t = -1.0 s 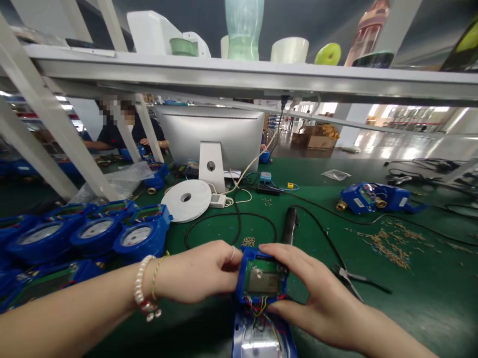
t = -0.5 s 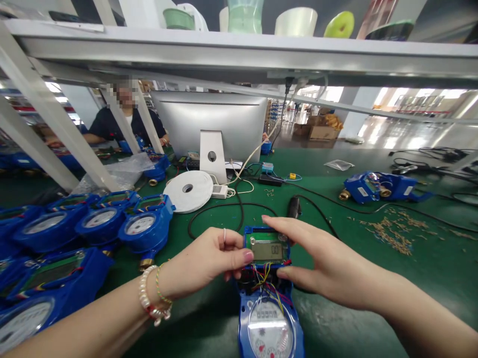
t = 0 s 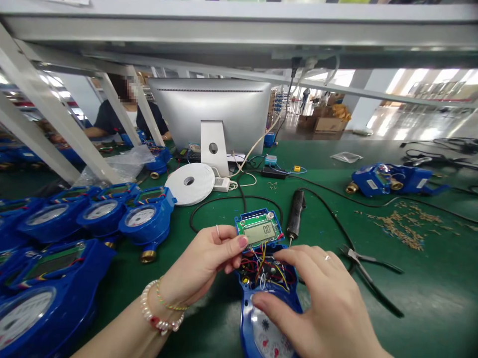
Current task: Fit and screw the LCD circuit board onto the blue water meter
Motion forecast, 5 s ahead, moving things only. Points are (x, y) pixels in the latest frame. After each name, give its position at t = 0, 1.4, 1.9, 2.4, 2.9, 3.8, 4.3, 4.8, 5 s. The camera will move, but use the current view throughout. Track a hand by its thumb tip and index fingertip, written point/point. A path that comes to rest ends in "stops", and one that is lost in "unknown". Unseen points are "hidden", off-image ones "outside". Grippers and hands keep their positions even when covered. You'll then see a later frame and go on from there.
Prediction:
right hand: (263, 286)/(276, 264) (297, 262)/(295, 231) (269, 259)/(263, 250) (270, 279)/(261, 258) (270, 281)/(260, 255) (274, 283)/(264, 259) (270, 290)/(258, 265) (277, 286)/(269, 261) (270, 287)/(264, 260)

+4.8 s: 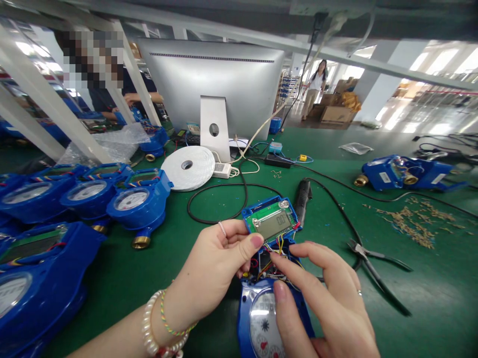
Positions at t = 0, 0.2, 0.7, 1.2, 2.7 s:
right hand: (285, 286)/(277, 258) (276, 286)/(270, 255) (277, 295)/(272, 256) (277, 293)/(271, 254) (277, 303)/(274, 259)

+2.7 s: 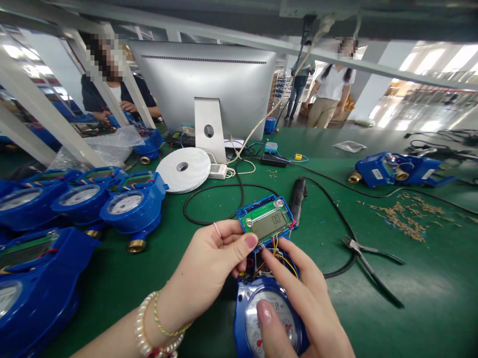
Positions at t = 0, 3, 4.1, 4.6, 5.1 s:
LCD circuit board in blue plastic holder: (267, 222) hidden hidden (266, 242) (274, 249)

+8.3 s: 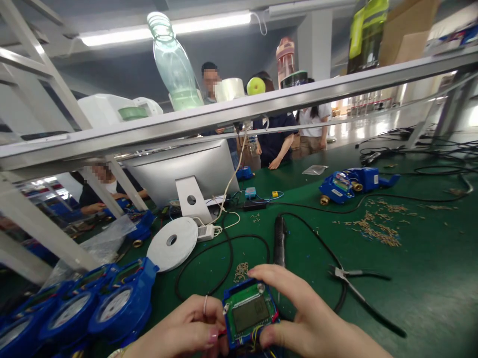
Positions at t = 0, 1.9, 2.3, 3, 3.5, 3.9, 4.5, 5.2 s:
LCD circuit board in blue plastic holder: (249, 311) (222, 309) (225, 306) (223, 301) stops
right hand: (260, 352)/(252, 278) (244, 312)/(248, 329) (247, 315)/(245, 325) (246, 310)/(244, 321) (244, 312)/(243, 324) (246, 313)/(245, 323) (249, 313)/(246, 315) (251, 324)/(246, 321)

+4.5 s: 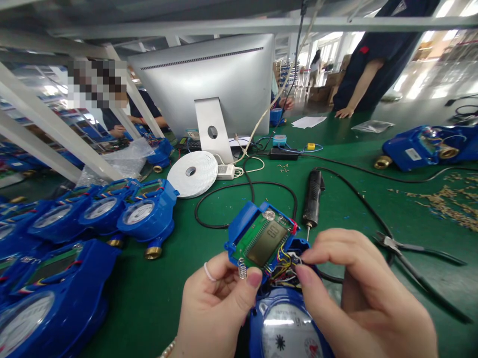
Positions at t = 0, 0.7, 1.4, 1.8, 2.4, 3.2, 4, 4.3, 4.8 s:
LCD circuit board in blue plastic holder: (262, 240) (263, 241) (264, 241) (267, 243) (277, 248) (275, 248) (287, 259) (284, 261) (280, 260)
left hand: (261, 268)/(250, 284) (264, 271)/(251, 292) (268, 273)/(252, 293) (265, 270)/(254, 287) (277, 276)/(261, 298) (267, 266)/(258, 289) (293, 316)/(277, 267) (293, 302)/(276, 267) (290, 308)/(273, 272)
right hand: (303, 263)/(303, 265) (301, 274)/(301, 272) (297, 270)/(295, 272) (299, 262)/(300, 281) (297, 272)/(299, 293) (307, 271)/(318, 274) (303, 282)/(306, 234) (305, 287)/(307, 276) (299, 286)/(293, 298)

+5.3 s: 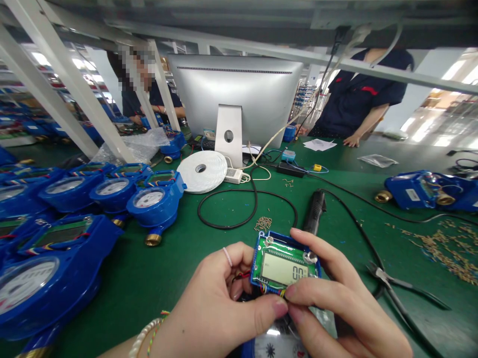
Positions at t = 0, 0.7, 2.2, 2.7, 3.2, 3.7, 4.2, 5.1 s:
LCD circuit board in blue plastic holder: (285, 266) (283, 264) (281, 262) (289, 261) (292, 267) (292, 259) (282, 266) (280, 268)
left hand: (293, 308)/(281, 275) (286, 298)/(272, 272) (286, 292)/(270, 275) (284, 303)/(265, 285) (264, 283)/(254, 289) (283, 301)/(272, 229) (295, 319)/(280, 252) (294, 293)/(261, 243)
right hand: (300, 298)/(292, 302) (302, 300)/(290, 300) (299, 293)/(286, 261) (267, 290)/(270, 226) (277, 294)/(268, 231) (281, 278)/(266, 223) (280, 288)/(266, 206) (322, 309)/(306, 219)

